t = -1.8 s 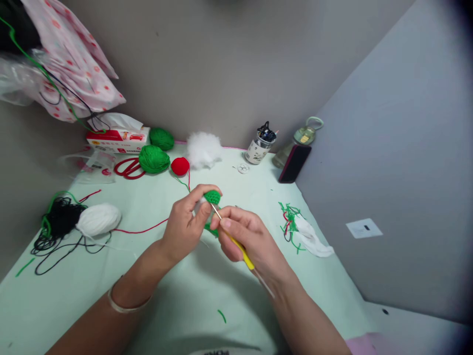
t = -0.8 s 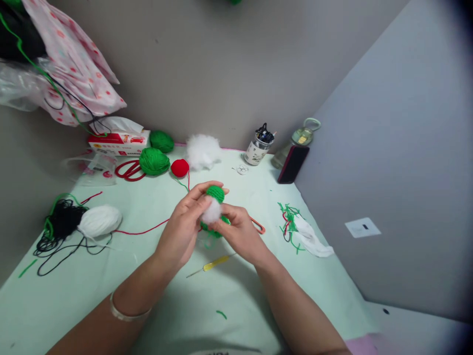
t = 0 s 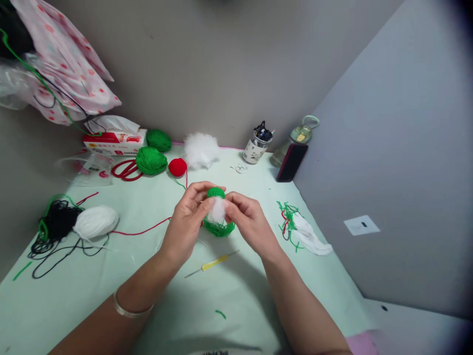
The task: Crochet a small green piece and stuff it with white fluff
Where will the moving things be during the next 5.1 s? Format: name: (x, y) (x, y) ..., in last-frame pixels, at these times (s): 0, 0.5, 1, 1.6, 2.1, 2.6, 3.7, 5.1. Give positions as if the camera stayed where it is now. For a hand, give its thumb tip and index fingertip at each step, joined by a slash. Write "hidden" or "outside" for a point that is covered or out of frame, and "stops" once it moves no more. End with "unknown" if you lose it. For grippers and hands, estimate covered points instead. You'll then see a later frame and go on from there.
small green crocheted piece: (216, 193) (221, 200) (221, 201) (215, 203) (218, 204) (223, 200) (216, 202) (220, 201)
tuft of white fluff: (217, 209) (221, 216) (220, 213) (213, 212) (220, 213) (227, 209) (217, 207) (220, 203)
left hand: (217, 196)/(215, 189) (226, 203)/(223, 197) (221, 204)/(221, 203) (215, 204)/(213, 205) (223, 206)/(216, 204) (228, 206)/(218, 200) (224, 202)/(212, 203) (227, 203)/(225, 198)
right hand: (220, 200)/(226, 217) (226, 205)/(233, 219) (223, 208)/(233, 221) (217, 217)/(225, 226) (226, 217)/(226, 227) (226, 209)/(238, 220) (221, 211)/(224, 225) (224, 203)/(232, 217)

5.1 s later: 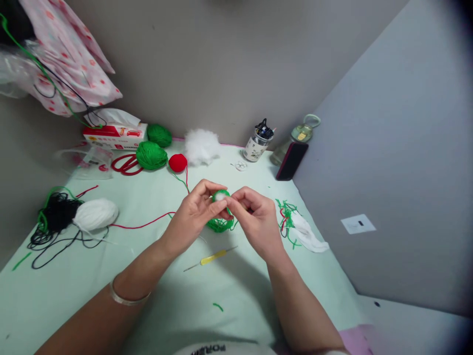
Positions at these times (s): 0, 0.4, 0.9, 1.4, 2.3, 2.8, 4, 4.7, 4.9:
small green crocheted piece: (221, 195) (210, 198) (210, 189) (218, 191) (174, 165) (201, 181) (211, 189) (214, 195) (212, 198)
yellow-handled crochet hook: (212, 257) (212, 257) (212, 257) (212, 257) (206, 262) (208, 249) (237, 227) (242, 228) (227, 236)
left hand: (227, 198)/(225, 193) (217, 196)/(213, 191) (219, 192)/(209, 185) (222, 196)/(225, 184) (183, 166)/(174, 158) (206, 183)/(207, 172) (216, 193)/(220, 181) (216, 197)/(223, 190) (214, 202)/(222, 196)
right hand: (225, 198)/(232, 212) (212, 210)/(214, 221) (228, 206)/(236, 215) (220, 197)/(226, 213) (209, 257)/(205, 261) (205, 243)/(203, 251) (217, 201)/(216, 212) (222, 200)/(220, 213) (216, 212)/(216, 228)

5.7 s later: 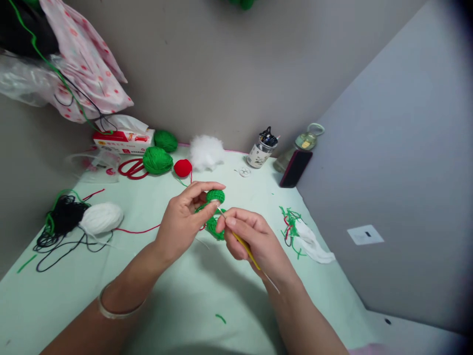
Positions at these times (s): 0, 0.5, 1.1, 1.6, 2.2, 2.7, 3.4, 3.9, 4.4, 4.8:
small green crocheted piece: (215, 196) (219, 199) (219, 206) (209, 195) (217, 199) (218, 205) (206, 217) (195, 215) stops
yellow-handled crochet hook: (248, 250) (248, 246) (246, 247) (245, 260) (247, 237) (229, 244) (213, 284) stops
left hand: (219, 202)/(224, 190) (225, 205)/(230, 190) (222, 208)/(231, 202) (215, 198)/(218, 191) (224, 199)/(224, 194) (220, 207)/(224, 202) (209, 216)/(210, 215) (197, 180)/(198, 176) unknown
right hand: (224, 215)/(218, 233) (227, 210)/(222, 226) (226, 214)/(223, 230) (220, 234)/(217, 252) (227, 208)/(224, 222) (218, 216)/(220, 230) (210, 249)/(212, 250) (218, 174)/(215, 168) (206, 163)/(195, 150) (208, 162)/(199, 153)

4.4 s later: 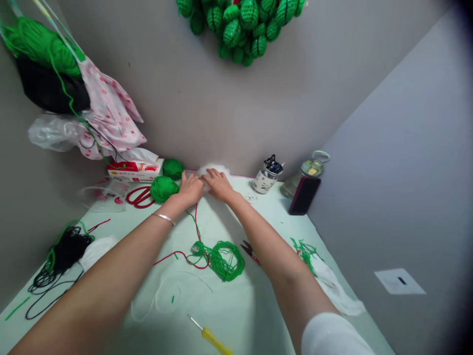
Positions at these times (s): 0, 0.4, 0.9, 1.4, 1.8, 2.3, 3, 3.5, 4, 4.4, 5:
small green crocheted piece: (198, 248) (198, 248) (198, 248) (198, 248) (198, 248) (199, 249) (200, 249) (207, 238) (203, 243) (182, 287) (211, 232)
tuft of white fluff: hidden (200, 166) (190, 181) (186, 186) (181, 191) (173, 208) (156, 242) (188, 244) (190, 247) (195, 244) (197, 243)
right hand: (211, 189)/(201, 177) (214, 189)/(205, 179) (212, 190)/(202, 173) (211, 188)/(208, 176) (209, 190)/(206, 176) (197, 230)/(187, 232) (205, 246)/(200, 250) (216, 242)/(213, 249) (210, 252)/(213, 252) (192, 282)/(198, 289) (218, 237)/(219, 248)

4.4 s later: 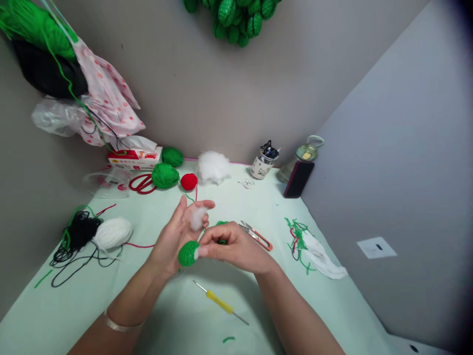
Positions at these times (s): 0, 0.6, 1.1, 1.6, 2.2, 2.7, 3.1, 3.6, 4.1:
small green crocheted piece: (188, 253) (212, 209) (212, 209) (209, 215) (207, 215) (212, 218) (214, 217) stops
tuft of white fluff: (197, 218) (200, 218) (207, 218) (201, 223) (200, 225) (200, 222) (216, 217) (202, 211) (205, 220)
left hand: (190, 194)/(213, 205) (210, 209)/(208, 208) (209, 213)/(205, 213) (211, 217)/(202, 211) (204, 214)/(198, 209) (207, 215)/(201, 212) (221, 225)/(217, 217) (207, 209)/(203, 214) (205, 221)/(212, 219)
right hand: (197, 245)/(202, 252) (218, 210)/(219, 221) (213, 217)/(218, 228) (211, 221)/(216, 235) (221, 219)/(228, 225) (209, 223)/(221, 235) (223, 218)/(234, 229) (214, 220)/(229, 235) (215, 218)/(222, 232)

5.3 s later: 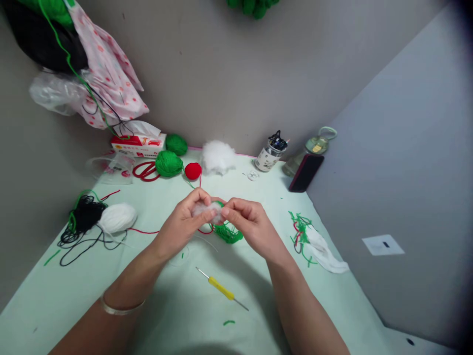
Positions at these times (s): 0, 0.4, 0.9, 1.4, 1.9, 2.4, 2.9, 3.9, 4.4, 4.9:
small green crocheted piece: (220, 206) (211, 204) (222, 200) (214, 206) (215, 207) (216, 207) (218, 207) (219, 207) (209, 206) (203, 204)
tuft of white fluff: (208, 211) (200, 209) (213, 209) (206, 215) (206, 215) (207, 216) (215, 222) (217, 218) (205, 219) (201, 219)
left hand: (219, 207)/(208, 208) (214, 204)/(204, 201) (222, 212)/(219, 198) (219, 207)/(208, 203) (213, 205)/(208, 203) (216, 205)/(209, 204) (222, 206)/(215, 205) (224, 206)/(215, 207) (214, 204)/(208, 200) (208, 204)/(202, 202)
right hand: (219, 207)/(223, 224) (209, 211)/(214, 228) (221, 208)/(229, 220) (217, 216)/(220, 229) (225, 217)/(235, 227) (216, 213)/(227, 229) (222, 214)/(235, 229) (223, 209)/(230, 223) (214, 216)/(213, 226) (226, 211)/(225, 199)

